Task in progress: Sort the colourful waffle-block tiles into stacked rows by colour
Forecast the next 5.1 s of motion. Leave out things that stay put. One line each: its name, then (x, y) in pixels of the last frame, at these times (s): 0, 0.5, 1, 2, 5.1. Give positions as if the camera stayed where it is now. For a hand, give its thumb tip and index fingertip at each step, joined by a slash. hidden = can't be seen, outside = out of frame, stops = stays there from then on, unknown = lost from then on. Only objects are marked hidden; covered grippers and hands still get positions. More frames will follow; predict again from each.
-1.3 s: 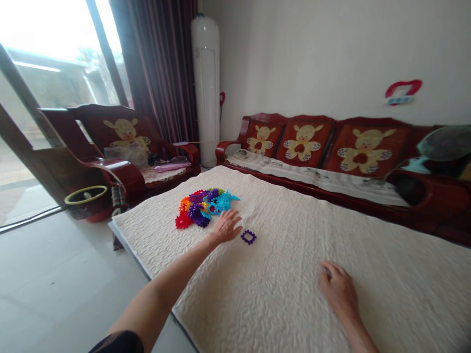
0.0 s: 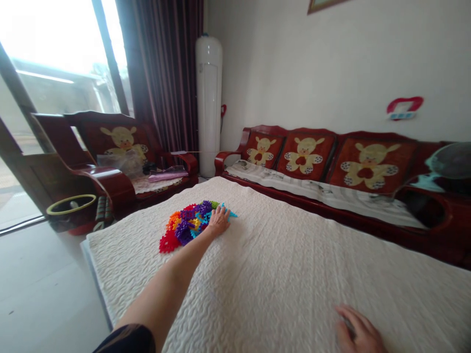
pile of colourful waffle tiles: (191, 223) (192, 221) (196, 223) (213, 232) (286, 276)
left hand: (228, 222)/(230, 212) (224, 210)/(223, 205) (177, 207)/(177, 213) (201, 216)/(211, 216) (226, 211)/(223, 210)

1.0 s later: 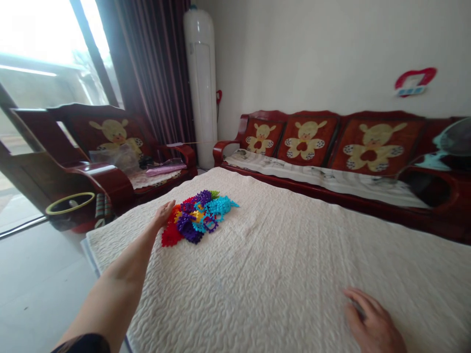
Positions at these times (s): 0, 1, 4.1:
pile of colourful waffle tiles: (197, 216) (215, 224) (292, 263)
left hand: (177, 201)/(177, 207) (202, 208)/(212, 208) (227, 202)/(225, 201)

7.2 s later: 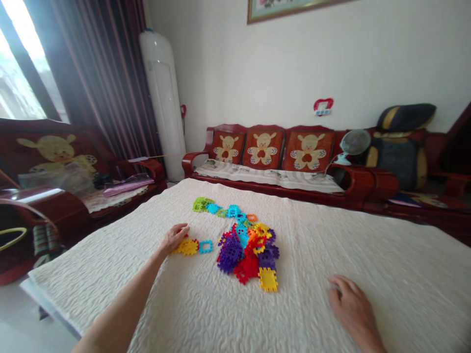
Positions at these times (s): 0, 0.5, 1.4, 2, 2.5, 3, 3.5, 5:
small bunch of yellow and red tiles: (186, 245) (202, 250) (207, 257) (214, 254) (216, 247) (214, 244) (226, 229) (248, 242)
light blue square frame tile: (206, 246) (219, 248) hidden hidden hidden hidden hidden hidden
left hand: (187, 227)/(188, 226) (199, 229)/(198, 227) (208, 266)/(208, 243) (216, 260)/(220, 249) (220, 251)/(221, 246) (218, 247)/(216, 248) (229, 231)/(228, 230) (227, 266)/(228, 252)

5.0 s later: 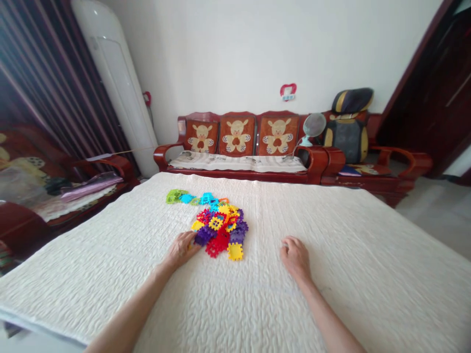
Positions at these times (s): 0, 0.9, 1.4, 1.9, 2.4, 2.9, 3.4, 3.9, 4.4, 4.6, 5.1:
bunch of green and blue tiles: (179, 197) (177, 195) (184, 199) (186, 206) (196, 206) (201, 212) (201, 212) (201, 212) (201, 212) (201, 212) (193, 219)
left hand: (199, 245)/(200, 234) (184, 192)/(182, 190) (189, 188)/(183, 186) (192, 197)/(189, 196) (207, 195)/(205, 198) (208, 187)/(205, 187) (214, 197)/(209, 192) (209, 197)/(210, 191) (207, 187)/(206, 188) (197, 200)/(193, 198) (196, 206)/(198, 202)

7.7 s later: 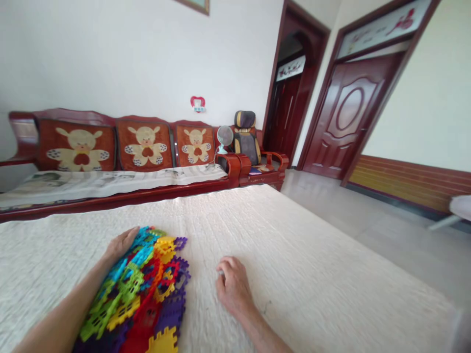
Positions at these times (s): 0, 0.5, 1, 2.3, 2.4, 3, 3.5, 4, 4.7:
pile of colourful waffle tiles: (140, 289) (149, 305) (140, 307) (148, 311) (147, 309) (139, 295) (134, 298) (138, 291) (139, 293)
left hand: (136, 231)/(139, 232) (143, 242)/(140, 235) (66, 305)/(69, 292) outside/(106, 335) outside/(108, 334) outside/(108, 313) (113, 350)/(103, 315) (103, 347)/(102, 317) (105, 350)/(104, 316)
right hand: (224, 280)/(217, 274) (222, 275)/(216, 272) (219, 274)/(217, 268) (191, 342)/(195, 287) outside/(188, 293) (157, 344)/(168, 275) (158, 316)/(169, 273) (161, 308)/(168, 275) (160, 307)/(165, 277)

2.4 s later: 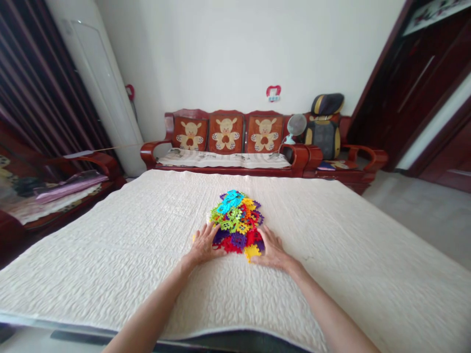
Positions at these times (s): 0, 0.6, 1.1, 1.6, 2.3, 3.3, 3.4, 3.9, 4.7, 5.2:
pile of colourful waffle tiles: (237, 224) (233, 216) stops
left hand: (225, 252)/(220, 226) (224, 242)/(219, 218) (223, 232)/(218, 218) (220, 229)/(217, 218) (220, 230)/(218, 219) (219, 230)/(218, 218) (219, 230)/(218, 218) (219, 230)/(219, 218) (216, 233)/(217, 220) (214, 224)/(212, 214)
right hand: (252, 258)/(257, 228) (240, 241)/(246, 214) (242, 228)/(248, 212) (243, 226)/(246, 214) stops

